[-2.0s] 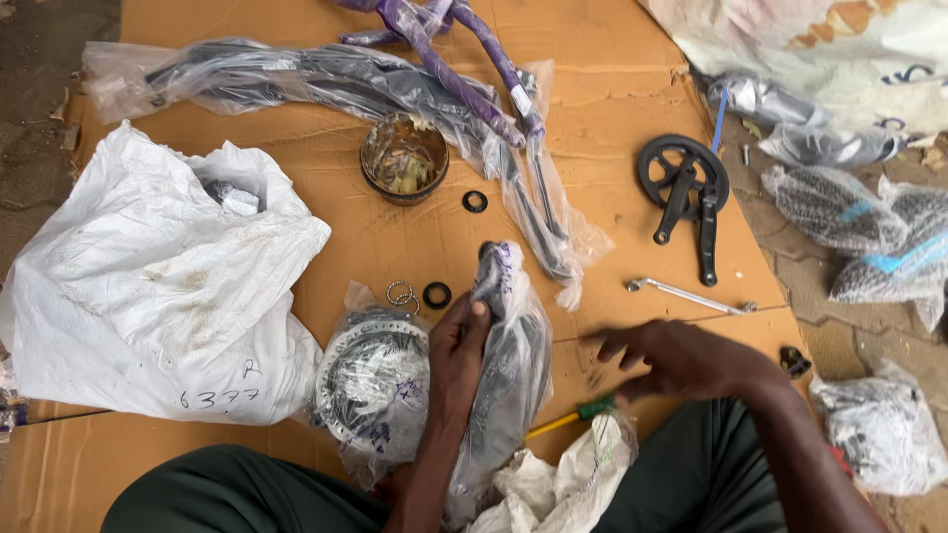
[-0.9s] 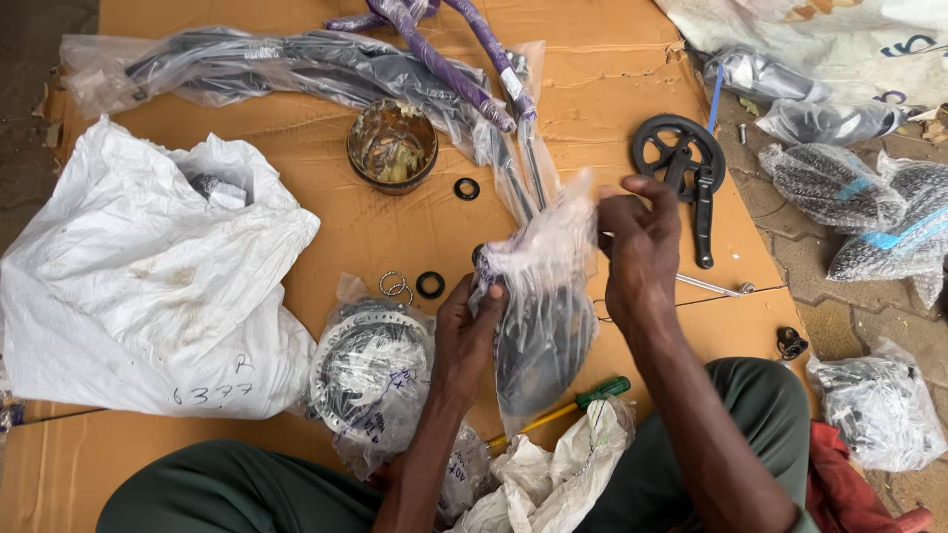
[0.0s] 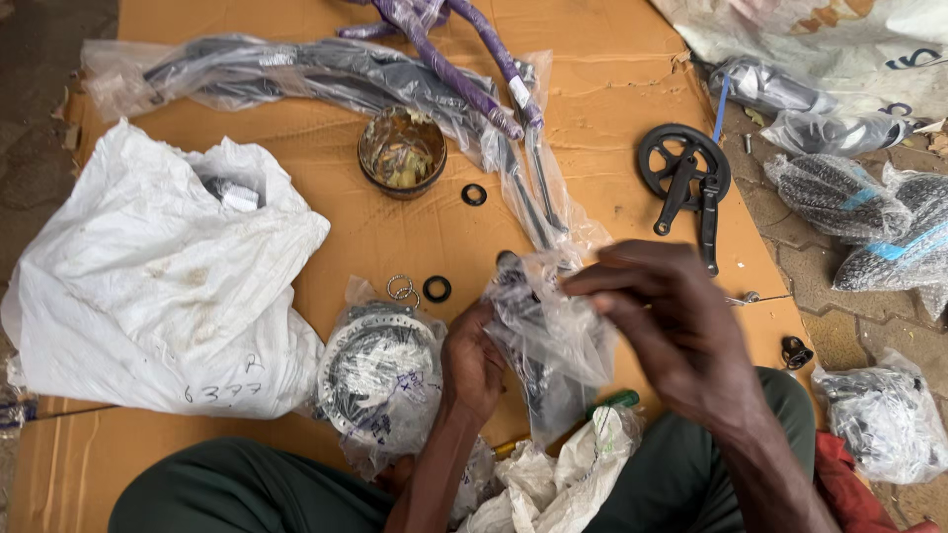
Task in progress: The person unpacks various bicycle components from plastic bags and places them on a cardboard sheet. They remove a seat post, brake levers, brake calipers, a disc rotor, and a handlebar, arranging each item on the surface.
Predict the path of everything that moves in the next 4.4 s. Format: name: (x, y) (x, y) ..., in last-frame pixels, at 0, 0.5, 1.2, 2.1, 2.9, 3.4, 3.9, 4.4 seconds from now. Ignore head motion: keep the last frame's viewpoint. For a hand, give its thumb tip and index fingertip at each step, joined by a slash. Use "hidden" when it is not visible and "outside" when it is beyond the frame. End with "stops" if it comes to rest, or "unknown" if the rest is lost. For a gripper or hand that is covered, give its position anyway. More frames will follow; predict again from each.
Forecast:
black crankset with chainring: (542, 352) (557, 367) (545, 377) (548, 328) (534, 364) (523, 362) (524, 368) (528, 377)
clear plastic bag with purple print: (551, 338) (554, 359) (543, 370) (546, 332) (539, 372) (528, 370) (527, 374) (533, 382)
thin black rubber band: hidden hidden hidden hidden hidden (566, 261) (559, 267) (589, 266)
left hand: (481, 302)/(492, 295) (511, 305)/(534, 295) (501, 282)/(506, 300) (558, 325)/(522, 281) (556, 334)/(520, 306) (555, 337)/(520, 316) (553, 341)/(519, 325) (566, 353)/(535, 331)
right hand: (596, 304)/(599, 253) (518, 306)/(581, 182) (521, 326)/(541, 234) (572, 252)/(602, 190) (563, 267)/(568, 244) (572, 271)/(597, 244) (564, 282)/(584, 237) (602, 272)/(629, 244)

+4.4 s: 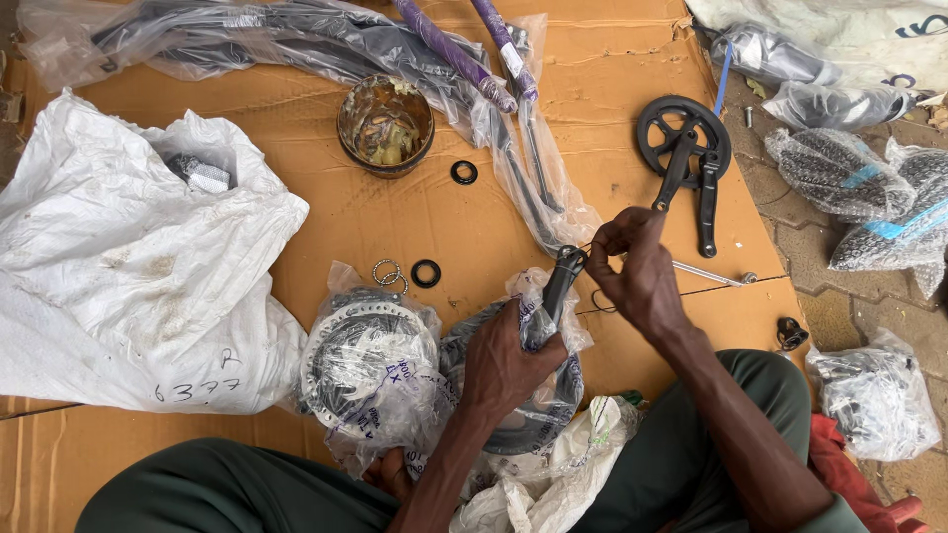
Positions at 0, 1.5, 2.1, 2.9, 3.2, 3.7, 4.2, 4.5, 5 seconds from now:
black crankset with chainring: (521, 363) (513, 372) (748, 148) (741, 164) stops
clear plastic bag with purple print: (526, 367) (501, 373) (325, 329) (512, 420) (473, 450) (418, 483) (413, 469) (355, 455) (355, 455)
black kickstand: (533, 145) (533, 145) (533, 145) (533, 145) (533, 145) (533, 145) (533, 145) (534, 141) (587, 268)
black kickstand: (514, 178) (514, 178) (514, 178) (514, 178) (514, 178) (514, 178) (514, 178) (514, 178) (515, 236)
long clear plastic sleeve: (542, 151) (542, 151) (542, 151) (542, 151) (542, 151) (542, 151) (542, 151) (540, 145) (586, 268)
long clear plastic sleeve: (517, 185) (517, 185) (517, 185) (517, 185) (517, 185) (517, 185) (517, 185) (517, 185) (513, 253)
thin black rubber band: (584, 247) (476, 202) stops
left hand: (560, 338)/(528, 314) (465, 283)/(455, 312) (143, 266)/(164, 277) (506, 408)/(501, 380) (466, 433)/(451, 377) (414, 458)/(410, 425) (396, 446)/(382, 446) (446, 346)/(447, 341) (499, 306)/(510, 319)
right hand: (597, 253)/(626, 224) (592, 408)/(558, 349) (753, 210)/(839, 156) (572, 422)/(567, 354) (493, 432)/(485, 388) (435, 465)/(423, 450) (473, 399)/(448, 372) (519, 188)/(564, 164) (587, 314)/(573, 309)

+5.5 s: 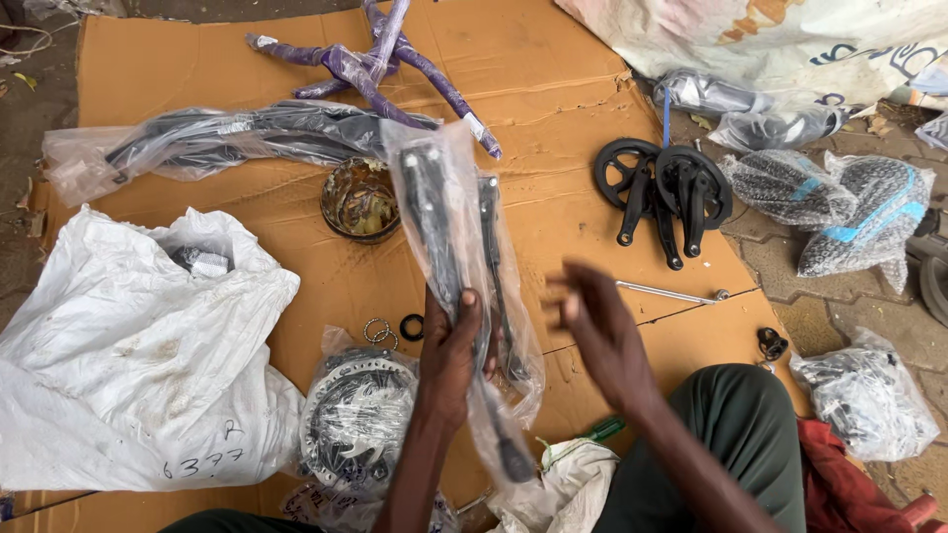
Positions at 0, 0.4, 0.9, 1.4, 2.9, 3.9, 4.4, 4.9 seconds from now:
black kickstand: (459, 303) (475, 341) (513, 336) (505, 341) hidden (596, 136) stops
black kickstand: (498, 278) (498, 278) (498, 278) (498, 278) (498, 278) (498, 278) (522, 299) (477, 293)
long clear plastic sleeve: (459, 303) (477, 341) (515, 344) (508, 364) (488, 490) stops
long clear plastic sleeve: (505, 296) (505, 296) (505, 296) (505, 296) (505, 296) (505, 296) (527, 312) (482, 293)
left hand: (473, 292)/(477, 287) (473, 286)/(487, 287) (498, 310)/(517, 342) (481, 328)/(491, 365) unknown
right hand: (567, 302)/(565, 268) (504, 214)/(492, 212) (498, 236)/(492, 249) (553, 225)/(536, 221) (678, 460)/(645, 362) (573, 172)/(586, 156) (504, 245)/(508, 232) (513, 210)/(504, 177)

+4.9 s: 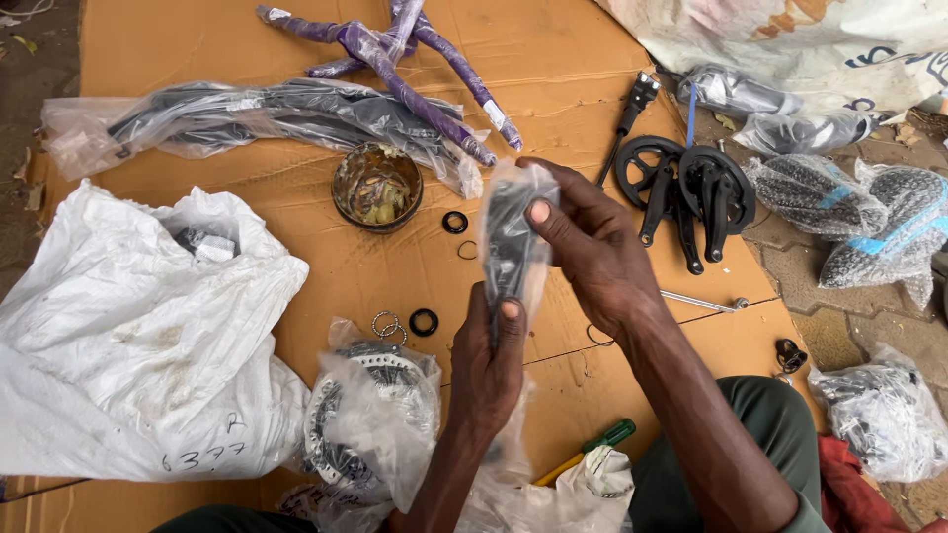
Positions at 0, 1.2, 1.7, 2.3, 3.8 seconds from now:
black kickstand: (504, 296) (519, 339) (508, 357) (526, 355) (637, 176)
long clear plastic sleeve: (508, 296) (511, 349) (506, 347) (520, 377) (545, 383)
left hand: (510, 301)/(512, 315) (498, 305)/(526, 371) (473, 307)/(524, 349) (505, 326)/(523, 362) (498, 455)/(514, 427)
right hand: (537, 207)/(527, 171) (516, 223)/(501, 231) (549, 225)/(532, 242) (520, 337)/(515, 326) (652, 116)/(636, 137)

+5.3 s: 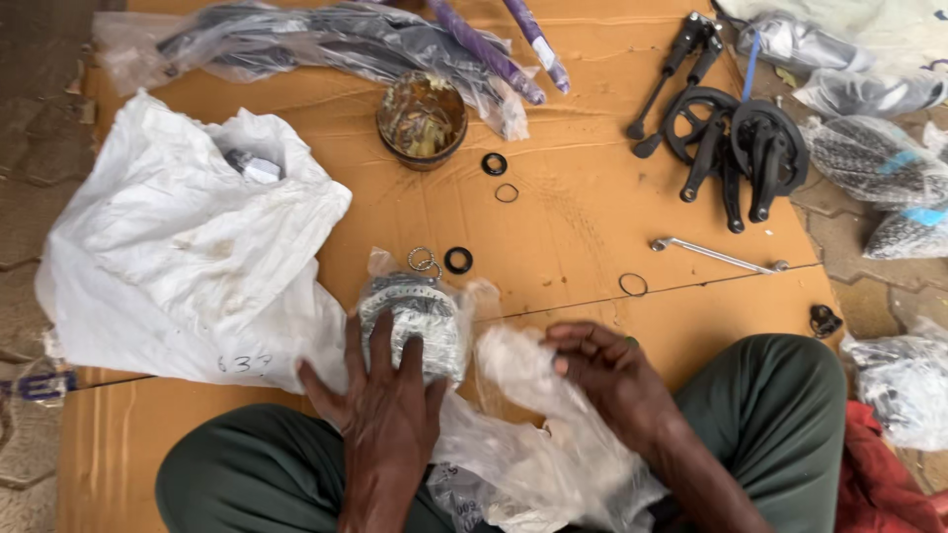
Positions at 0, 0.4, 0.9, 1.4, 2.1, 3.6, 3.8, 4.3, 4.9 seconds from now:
long clear plastic sleeve: (548, 392) (586, 333) (493, 197) (560, 135) (443, 190) (537, 188) (537, 188) (537, 188) (564, 187)
small silver bolts: hidden hidden hidden (565, 285) hidden (439, 347) (438, 341) (539, 269) (640, 198)
left hand: (448, 390)/(418, 344) (515, 265)/(517, 265) (484, 120)/(458, 80) outside (349, 163)/(324, 167) (435, 369)/(430, 362) (439, 363)/(429, 358) (463, 304)/(451, 282) (472, 252)/(488, 224)
right hand: (560, 368)/(552, 339) (587, 301)/(580, 277) (569, 265)/(563, 267) (584, 240)/(557, 240) (479, 372)/(473, 351) (444, 371)/(441, 366) (436, 365)/(440, 360) (533, 301)/(533, 291) (633, 206)/(631, 200)

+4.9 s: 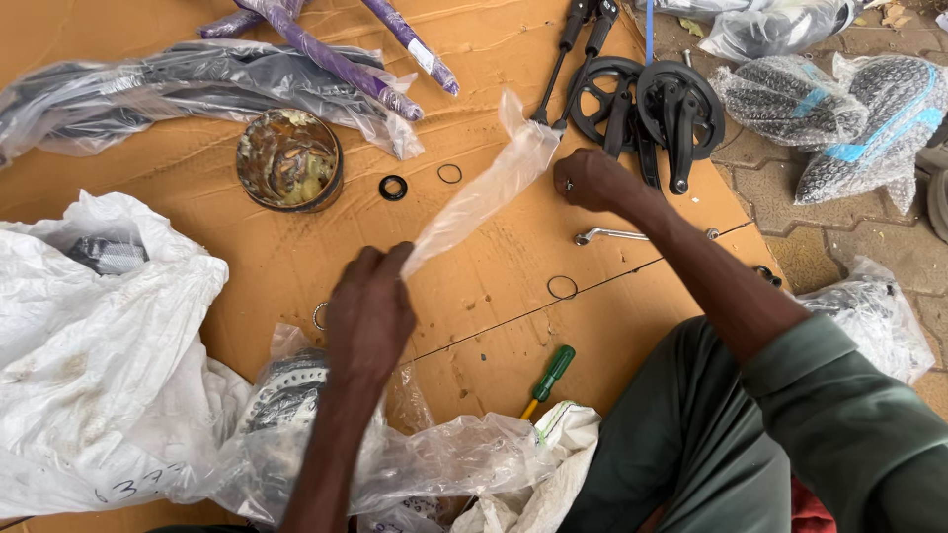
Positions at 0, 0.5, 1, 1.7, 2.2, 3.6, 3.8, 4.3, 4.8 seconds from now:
long clear plastic sleeve: (415, 459) (415, 459) (415, 459) (351, 475) (345, 462) (282, 485) stops
long clear plastic sleeve: (477, 195) (465, 267) (430, 340) (504, 436) hidden (445, 475) stops
bagged round brake discs: (296, 407) (296, 407) (296, 407) (296, 407) (281, 440) (141, 414) (118, 366) (98, 371) (49, 398)
black bearing cup ring: (393, 188) (393, 188) (393, 188) (393, 188) (393, 188) (393, 188) (399, 184) (395, 256) (418, 211)
left hand: (394, 284)/(406, 251) (390, 353)/(419, 332) (264, 322)/(263, 312) (315, 344)/(284, 335) (294, 334)/(272, 351) (241, 322)/(250, 297) (209, 341)/(222, 317) (198, 359)/(220, 323) (195, 335)/(210, 302)
right hand: (566, 191)/(562, 186) (560, 237)/(543, 217) (456, 393)/(452, 341) (432, 479)/(422, 458) (397, 472)/(394, 436) (337, 256)/(316, 244) (400, 200)/(393, 191) (414, 268)/(407, 256) (385, 274)/(375, 258)

